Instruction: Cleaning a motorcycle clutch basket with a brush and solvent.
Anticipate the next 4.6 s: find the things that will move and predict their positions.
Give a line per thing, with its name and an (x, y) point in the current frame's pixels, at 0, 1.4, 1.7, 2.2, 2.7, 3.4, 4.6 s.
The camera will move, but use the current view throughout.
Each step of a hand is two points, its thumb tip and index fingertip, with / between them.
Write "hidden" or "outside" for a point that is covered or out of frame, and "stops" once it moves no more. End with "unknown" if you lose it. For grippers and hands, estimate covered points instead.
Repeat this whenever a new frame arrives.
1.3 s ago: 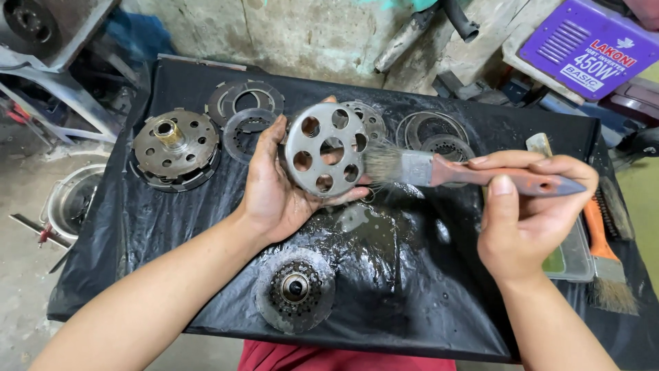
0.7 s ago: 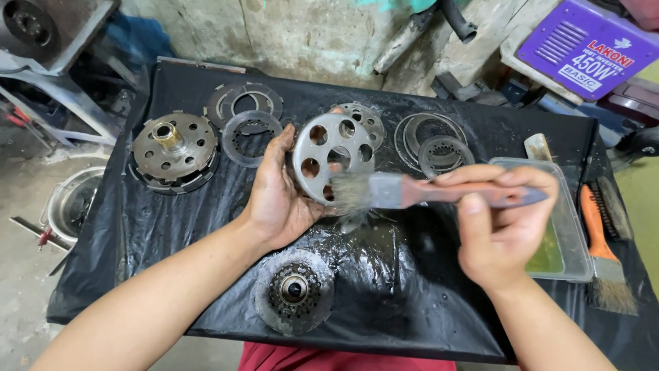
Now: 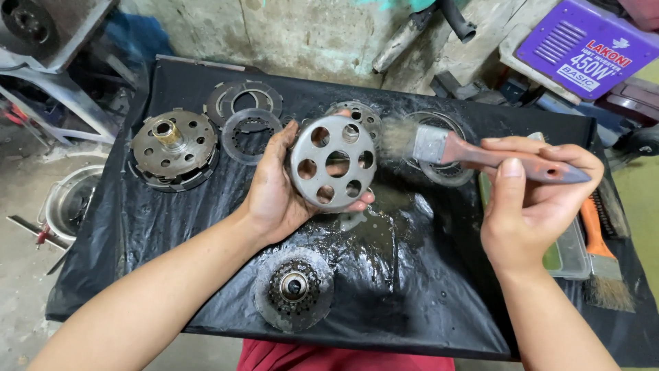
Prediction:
silver perforated clutch basket: (334, 164) (331, 156) (320, 152) (326, 163) (328, 159) (332, 170) (328, 170)
paintbrush with worn orange and gray handle: (479, 157) (455, 168) (441, 193) (442, 204) (448, 196) (476, 166) (467, 180)
left hand: (293, 123)/(349, 116) (290, 125)/(352, 136) (286, 125)/(317, 147) (313, 141)/(311, 124) (314, 141)/(313, 125) (300, 132)/(346, 123) (291, 128)/(342, 124)
right hand: (514, 162)/(550, 157) (487, 181)/(519, 173) (481, 204)/(508, 195) (486, 214)/(511, 205) (493, 202)/(514, 190) (514, 168)/(543, 162) (514, 192)/(543, 179)

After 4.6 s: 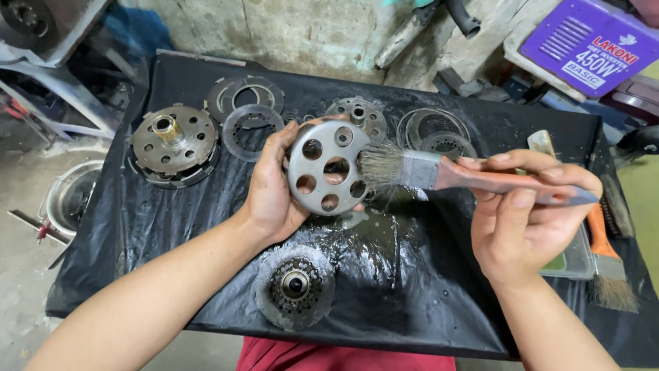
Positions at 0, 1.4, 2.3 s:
silver perforated clutch basket: (331, 168) (334, 167) (342, 177)
paintbrush with worn orange and gray handle: (474, 179) (474, 162) (468, 153)
left hand: (293, 125)/(345, 121) (294, 123)/(346, 120) (310, 128)/(357, 131)
right hand: (522, 193)/(551, 180) (522, 171)/(551, 161) (516, 168)/(548, 165)

